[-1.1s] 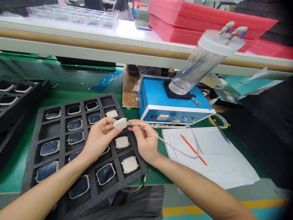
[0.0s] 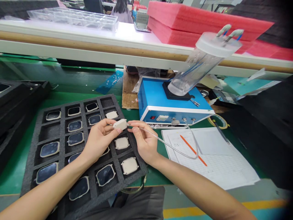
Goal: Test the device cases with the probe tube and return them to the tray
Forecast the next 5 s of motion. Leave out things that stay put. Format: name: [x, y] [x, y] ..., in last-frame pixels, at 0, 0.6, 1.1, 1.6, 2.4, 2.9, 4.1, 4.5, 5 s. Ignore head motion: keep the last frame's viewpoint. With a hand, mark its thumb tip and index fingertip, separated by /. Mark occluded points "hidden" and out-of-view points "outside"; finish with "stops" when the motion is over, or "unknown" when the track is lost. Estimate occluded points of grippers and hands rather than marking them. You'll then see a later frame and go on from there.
beige smartwatch case: [120, 125] [121, 125] [109, 107] [100, 100] stops
beige smartwatch case: [105, 175] [105, 175] [105, 175] [110, 159] [119, 133] [124, 136] [123, 135] [123, 134] [121, 134]
clear probe tube: [163, 141] [163, 141] [162, 146] [170, 148] [172, 145] [162, 145] stops
black foam compartment tray: [85, 154] [85, 154] [85, 154] [88, 147] [84, 138] stops
left hand: [126, 128]/[118, 125] [126, 129]/[118, 125] [109, 111]/[108, 107] [120, 178]/[118, 146] [120, 136]/[119, 126] [130, 139]/[126, 131] [129, 140]/[127, 130] [129, 138]/[126, 130] [128, 137]/[125, 129]
right hand: [134, 128]/[130, 126] [134, 128]/[130, 127] [133, 131]/[129, 130] [136, 130]/[131, 128] [138, 133]/[133, 133] [134, 136]/[129, 135] [134, 136]/[128, 136] stops

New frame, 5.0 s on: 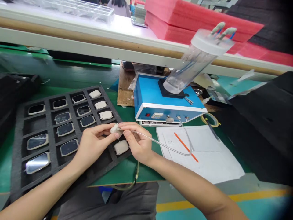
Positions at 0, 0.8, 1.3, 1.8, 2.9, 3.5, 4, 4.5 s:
beige smartwatch case: [116, 130] [115, 136] [115, 131] [116, 130] [116, 132] [102, 161] stops
beige smartwatch case: hidden hidden hidden hidden hidden [96, 137] [118, 131] [118, 132]
clear probe tube: [156, 141] [154, 146] [154, 142] [156, 141] [159, 145] [160, 146] [162, 144] [157, 141]
left hand: [123, 133]/[121, 125] [122, 141]/[122, 133] [120, 136]/[121, 128] [122, 133]/[120, 125] [118, 136]/[117, 129] [93, 141]/[94, 137] [122, 135]/[117, 129] [125, 140]/[118, 131]
right hand: [127, 131]/[121, 131] [124, 137]/[120, 138] [125, 132]/[119, 133] [125, 130]/[120, 131] [128, 133]/[122, 133] [129, 136]/[124, 135] [131, 130]/[126, 129] [130, 131]/[125, 130]

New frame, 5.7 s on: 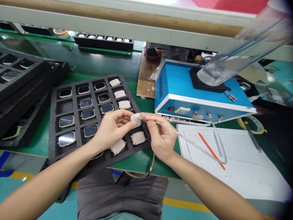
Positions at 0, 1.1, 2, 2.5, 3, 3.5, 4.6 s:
beige smartwatch case: [136, 120] [136, 118] [135, 118] [135, 118] [135, 119] [135, 119] [113, 128]
clear probe tube: [181, 135] [182, 137] [181, 138] [181, 138] [181, 138] [181, 138] [183, 144]
left hand: [140, 124]/[137, 119] [141, 122]/[136, 117] [141, 122]/[136, 118] [139, 121]/[136, 117] [139, 121]/[135, 118] [139, 122]/[135, 118] [111, 127]/[116, 124]

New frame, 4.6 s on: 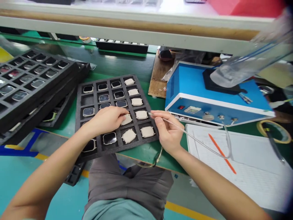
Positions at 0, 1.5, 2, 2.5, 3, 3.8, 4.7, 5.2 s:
beige smartwatch case: [121, 103] [150, 112] stops
clear probe tube: [190, 135] [190, 126] stops
left hand: [125, 117]/[129, 116] [153, 116]/[150, 112] [153, 116]/[150, 112] [153, 115]/[150, 112] stops
right hand: [157, 117]/[153, 116] [163, 114]/[158, 111] [162, 113]/[158, 111] [161, 113]/[157, 111] [160, 111]/[156, 109] stops

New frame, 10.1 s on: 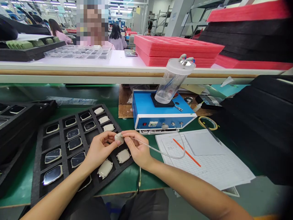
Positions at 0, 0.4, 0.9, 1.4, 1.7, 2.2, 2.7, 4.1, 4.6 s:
beige smartwatch case: [119, 139] [119, 139] [119, 139] [119, 139] [119, 139] [119, 139] [119, 139] [120, 138] [95, 140]
left hand: [123, 141]/[119, 138] [123, 141]/[120, 138] [123, 141]/[119, 139] [123, 141]/[120, 138] [123, 141]/[119, 138] [123, 142]/[120, 139] [123, 141]/[120, 138] [123, 142]/[120, 139] [93, 137]/[100, 134]

